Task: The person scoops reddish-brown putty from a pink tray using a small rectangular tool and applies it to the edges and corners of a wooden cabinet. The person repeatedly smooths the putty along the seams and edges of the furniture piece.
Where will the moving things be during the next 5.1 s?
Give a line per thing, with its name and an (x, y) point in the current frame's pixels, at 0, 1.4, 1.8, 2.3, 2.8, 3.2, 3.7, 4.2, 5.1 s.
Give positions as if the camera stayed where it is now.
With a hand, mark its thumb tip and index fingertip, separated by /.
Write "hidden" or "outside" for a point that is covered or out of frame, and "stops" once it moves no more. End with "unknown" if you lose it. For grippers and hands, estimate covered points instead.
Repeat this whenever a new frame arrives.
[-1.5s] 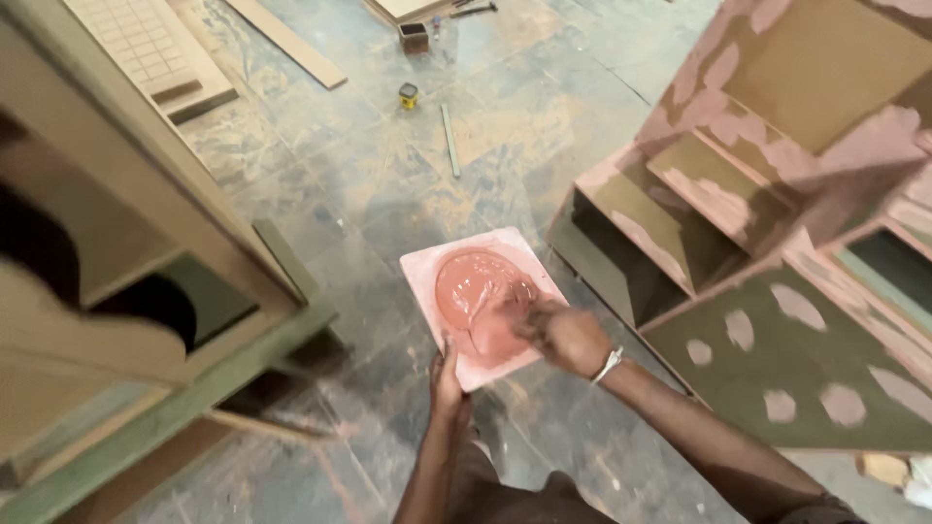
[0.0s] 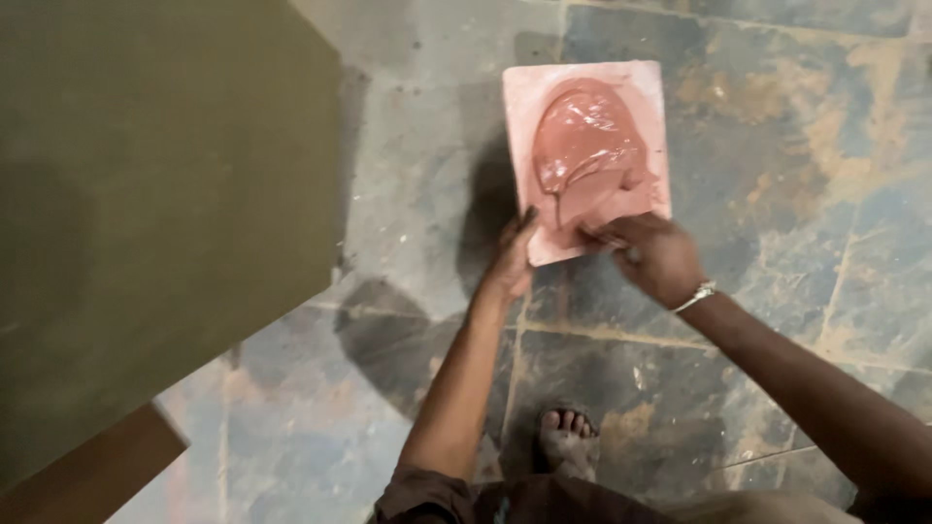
small rectangular putty scraper: (594, 233) (568, 235) (608, 90) outside outside outside outside outside hidden
left hand: (539, 209)/(548, 200) (506, 232)/(508, 224) (575, 258)/(557, 214) unknown
right hand: (616, 250)/(605, 226) (580, 244)/(571, 235) (638, 102)/(629, 64) outside outside outside outside outside unknown

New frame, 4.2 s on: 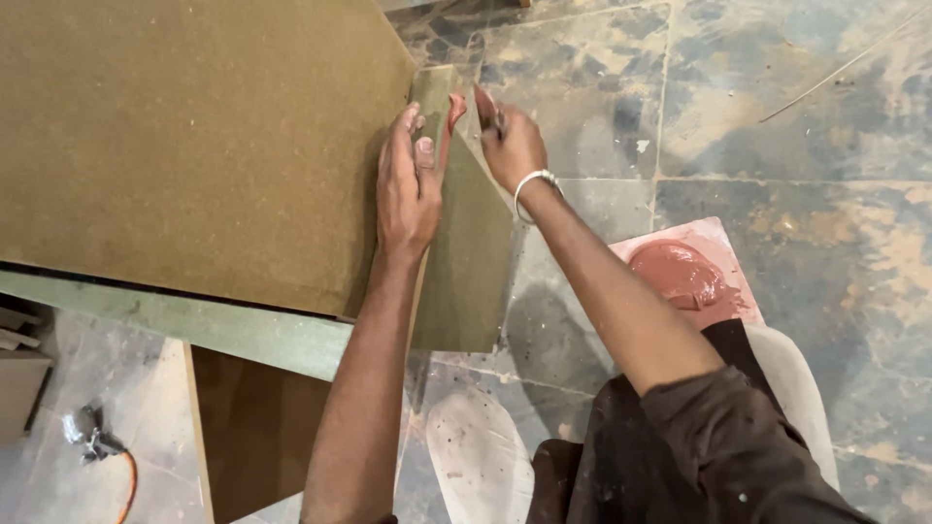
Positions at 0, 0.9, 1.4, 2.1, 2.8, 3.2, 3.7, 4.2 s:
small rectangular putty scraper: (486, 112) (467, 94) (462, 140) (450, 221) (469, 181) (426, 303) (425, 331) (409, 358)
left hand: (424, 139)/(412, 106) (425, 141)/(413, 105) (427, 146)/(420, 115) (381, 130)/(401, 100) (381, 138)/(403, 114) (375, 125)/(408, 98) (369, 265)/(398, 218) (355, 266)/(391, 217)
right hand: (491, 131)/(489, 122) (478, 110)/(464, 87) (466, 158)/(462, 164) (470, 254)/(454, 215) (479, 205)/(467, 167) (447, 333)/(429, 295) (431, 333)/(431, 325) (433, 388)/(410, 351)

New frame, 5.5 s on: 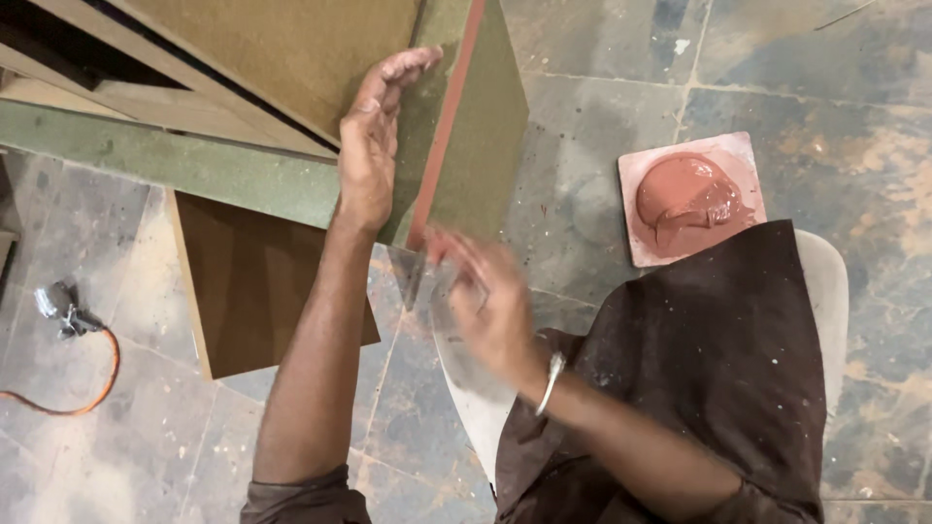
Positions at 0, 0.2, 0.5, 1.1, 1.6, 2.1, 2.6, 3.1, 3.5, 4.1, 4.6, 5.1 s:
small rectangular putty scraper: (437, 247) (467, 172) (480, 203) (500, 270) (755, 220) (711, 267) (693, 266) (729, 252) (682, 269) (711, 222) (724, 214) (752, 111)
left hand: (372, 101)/(418, 60) (381, 110)/(424, 70) (381, 117)/(423, 74) (407, 140)/(452, 100) (625, 225)/(637, 193) (598, 249)/(600, 235) (609, 238)/(604, 240) (590, 284)/(584, 275) (600, 277)/(595, 267) (555, 279)/(557, 266) (576, 273)/(583, 256) (662, 246)/(669, 210)
right hand: (461, 276)/(439, 230) (472, 186)/(465, 165) (487, 223)/(478, 185) (514, 264)/(489, 247) (767, 235)/(758, 234) (721, 277)/(715, 266) (693, 274)/(686, 265) (730, 263)/(720, 255) (683, 272)/(681, 267) (717, 236)/(710, 223) (728, 227)/(723, 216) (752, 120)/(745, 123)

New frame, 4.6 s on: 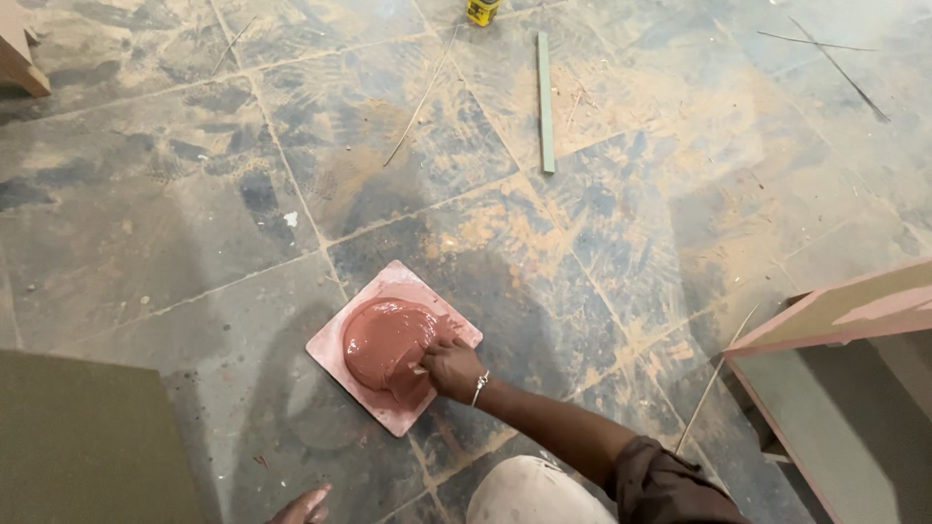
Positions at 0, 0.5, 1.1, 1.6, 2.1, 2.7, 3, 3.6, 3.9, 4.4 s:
small rectangular putty scraper: (422, 365) (385, 295) (351, 264) (354, 273) (355, 280) (355, 274) (355, 273) stops
left hand: (331, 499)/(330, 471) (383, 451)/(369, 413) (314, 371)/(306, 359) (331, 367)/(317, 348) (327, 371)/(319, 356) stops
right hand: (432, 374)/(423, 367) (389, 302)/(386, 304) (357, 265)/(362, 267) (361, 266)/(366, 269) (362, 277)/(367, 282) (363, 272)/(368, 278) (363, 271)/(370, 276) stops

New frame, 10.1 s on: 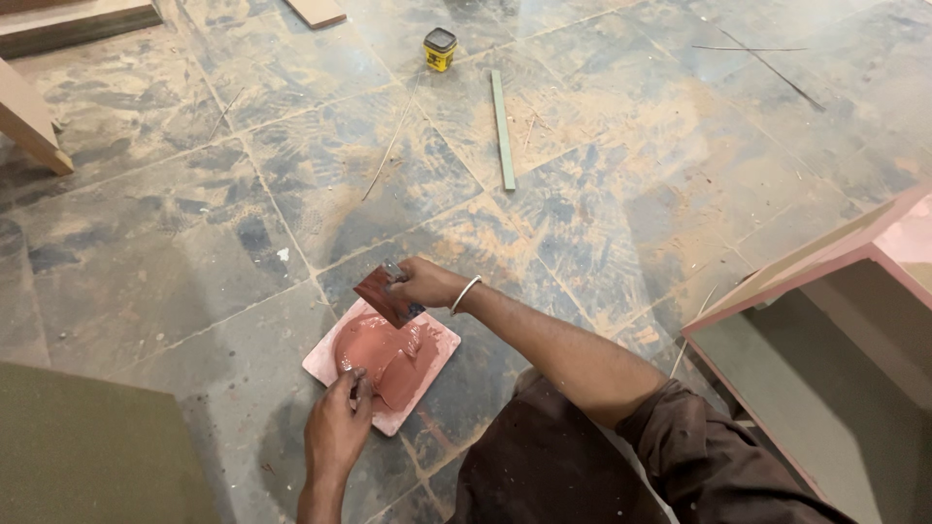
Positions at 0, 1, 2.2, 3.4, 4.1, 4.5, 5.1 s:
small rectangular putty scraper: (389, 294) (390, 293) (390, 287) stops
left hand: (365, 382)/(361, 375) (365, 382)/(361, 374) (375, 372)/(369, 354) (276, 354)/(354, 317) (335, 348)/(323, 321) (365, 360)/(356, 346) (368, 365)/(361, 356)
right hand: (395, 293)/(400, 301) (396, 291)/(403, 297) (396, 285)/(401, 290) (404, 273)/(407, 275) (406, 275)/(410, 278) (403, 277)/(411, 279) (400, 280)/(405, 284)

